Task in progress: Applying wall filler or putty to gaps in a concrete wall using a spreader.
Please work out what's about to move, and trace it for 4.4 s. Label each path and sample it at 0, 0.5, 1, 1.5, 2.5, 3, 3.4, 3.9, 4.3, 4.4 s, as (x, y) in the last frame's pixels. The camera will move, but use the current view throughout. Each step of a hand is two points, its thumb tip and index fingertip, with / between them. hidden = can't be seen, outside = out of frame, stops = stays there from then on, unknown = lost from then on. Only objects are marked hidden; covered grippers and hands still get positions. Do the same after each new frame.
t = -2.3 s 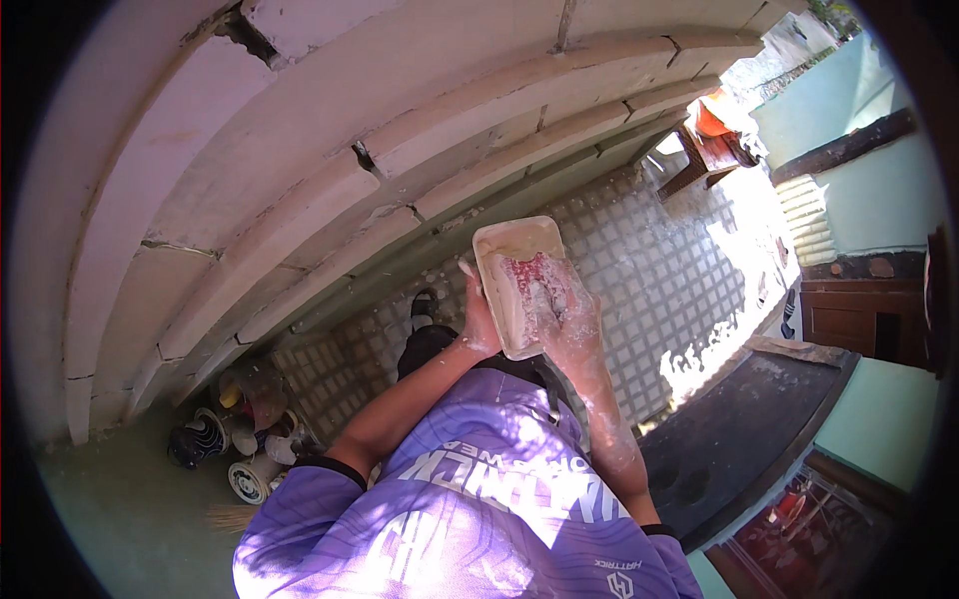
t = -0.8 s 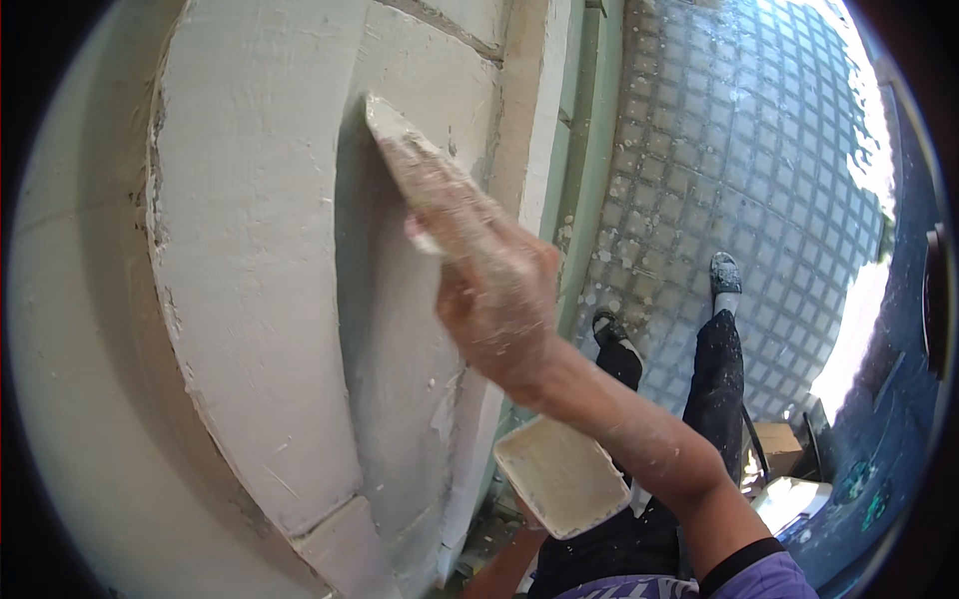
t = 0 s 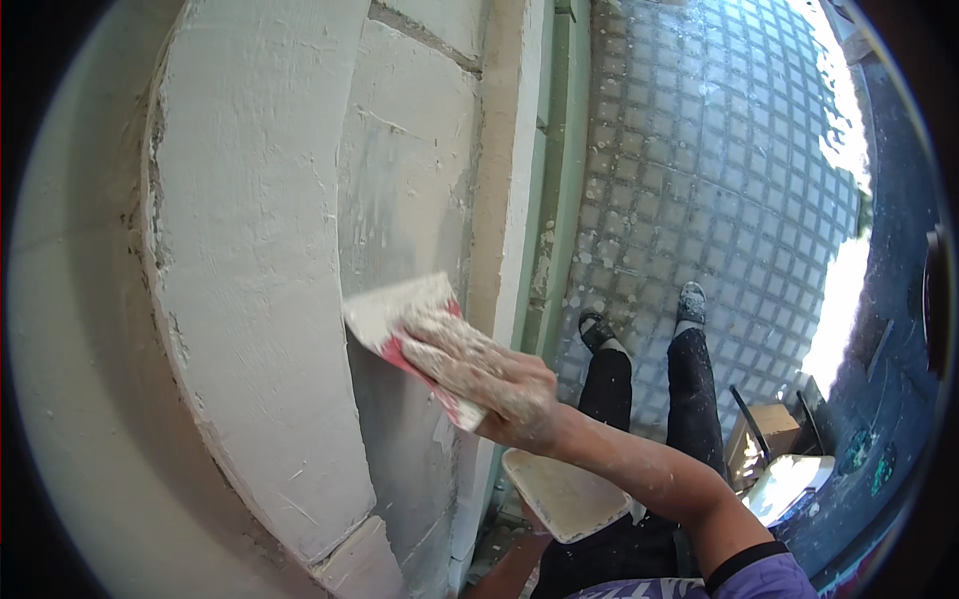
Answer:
red putty spreader: (417, 335) (446, 309) (438, 261) (399, 348) (424, 204) (474, 86) (476, 178) (410, 176) (461, 140) (428, 142)
rectangular plastic putty tub: (566, 491) (570, 495) (572, 491) (573, 496) (580, 483) (578, 478) stops
left hand: (487, 477)/(542, 434) (506, 494)/(557, 451) (512, 499)/(559, 455) (511, 496)/(555, 452) (521, 477)/(584, 427) (512, 482)/(586, 433) (522, 481)/(564, 441) (512, 468)/(567, 429) (506, 470)/(577, 428) (506, 470)/(578, 429)
right hand: (440, 370)/(413, 335) (465, 331)/(457, 280) (444, 311)/(449, 270) (413, 382)/(379, 327) (449, 277)/(436, 202) (461, 163)/(469, 139) (469, 241)/(471, 227) (450, 250)/(422, 179) (488, 213)/(456, 150) (467, 220)/(431, 153)

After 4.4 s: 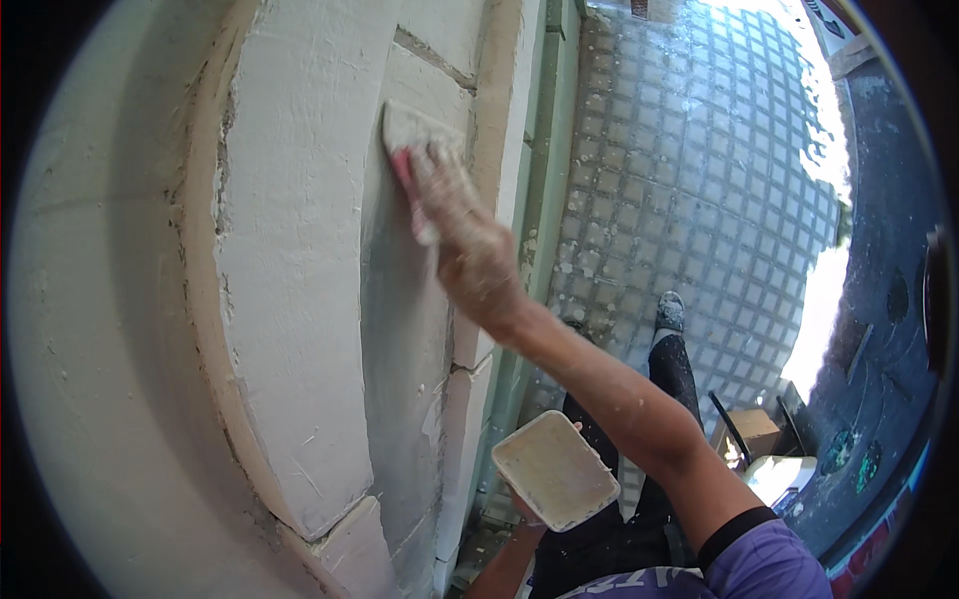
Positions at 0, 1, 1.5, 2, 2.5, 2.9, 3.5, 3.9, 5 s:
red putty spreader: (417, 162) (460, 190) (417, 159) (422, 142) (459, 136) (411, 375) (439, 323) (437, 148) (449, 196)
left hand: (485, 469)/(552, 428) (502, 478)/(540, 440) (501, 478)/(538, 444) (503, 474)/(561, 430) unknown
right hand: (448, 232)/(419, 172) (466, 249)/(458, 196) (443, 233)/(422, 174) (447, 205)/(419, 154) (461, 208)/(439, 153) (442, 382)/(405, 353) (465, 358)/(452, 281) (435, 215)/(444, 206) (448, 221)/(455, 227)

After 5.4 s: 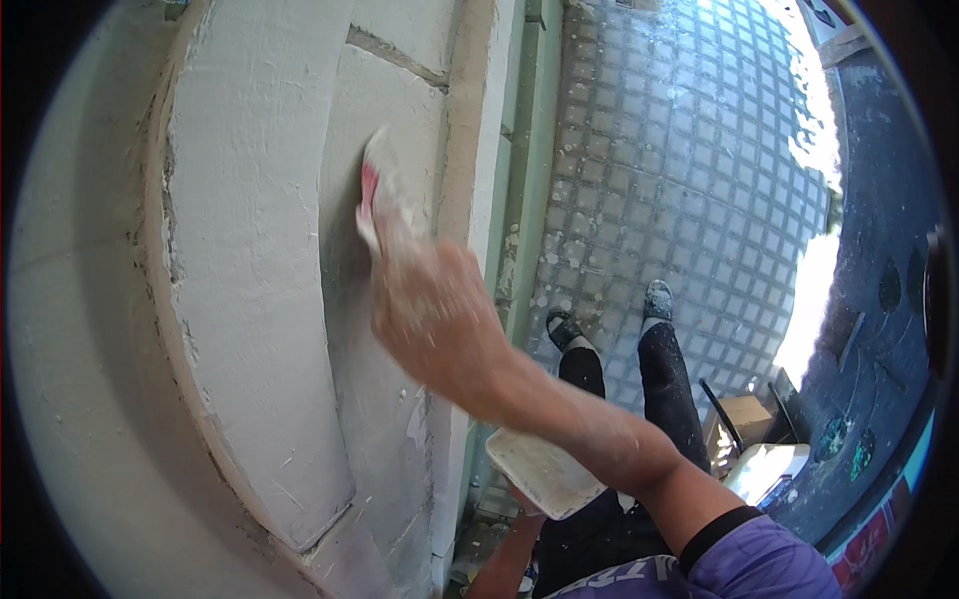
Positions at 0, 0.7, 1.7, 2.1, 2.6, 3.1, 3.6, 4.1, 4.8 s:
red putty spreader: (378, 187) (375, 311) (632, 523) (660, 537) (670, 491) (667, 414) (514, 330) (383, 383) (477, 299)
rectangular plastic putty tub: (555, 468) (557, 486) (595, 434) (635, 434) (652, 439) (589, 468) (545, 502) (525, 517) (528, 511)
right hand: (404, 270)/(392, 214) (412, 305)/(381, 255) (654, 524)/(648, 487) (692, 542)/(664, 519) (700, 492)/(697, 435) (701, 417)/(681, 348) (538, 344)/(542, 291) (434, 390)/(400, 376) (479, 339)/(462, 306)

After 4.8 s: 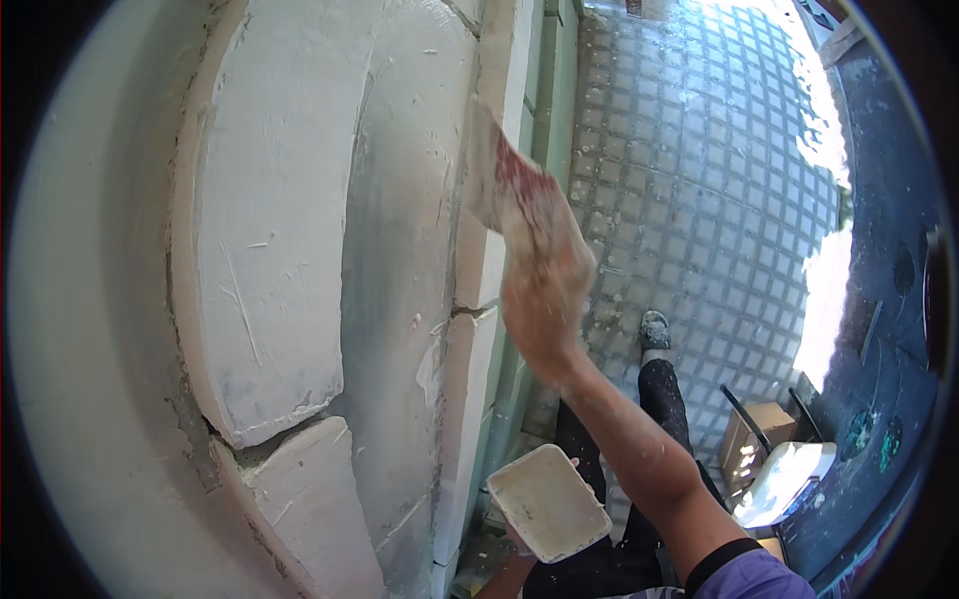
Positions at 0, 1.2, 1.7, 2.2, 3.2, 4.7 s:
red putty spreader: (506, 183) (415, 129) (471, 61) (467, 173) (425, 228) (422, 166)
left hand: (490, 517)/(566, 467) (498, 511)/(569, 463) (517, 530)/(575, 475) (505, 508)/(569, 460) (490, 512)/(567, 461) (507, 501)/(576, 457)
right hand: (507, 236)/(490, 184) (452, 182)/(405, 148) (503, 115)/(473, 75) (500, 213)/(470, 175) (434, 255)/(432, 192) (454, 244)/(415, 185)

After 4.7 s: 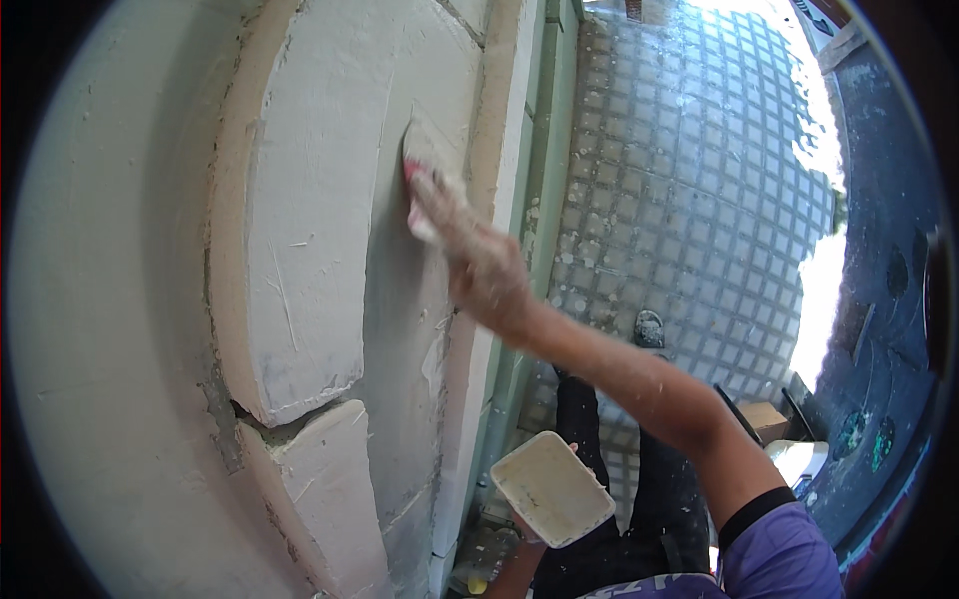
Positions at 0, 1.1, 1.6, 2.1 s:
red putty spreader: (424, 175) (424, 138) (463, 154) (455, 147)
right hand: (452, 248)/(418, 194) (463, 204)/(417, 153) (468, 206)/(466, 170) (478, 211)/(458, 152)

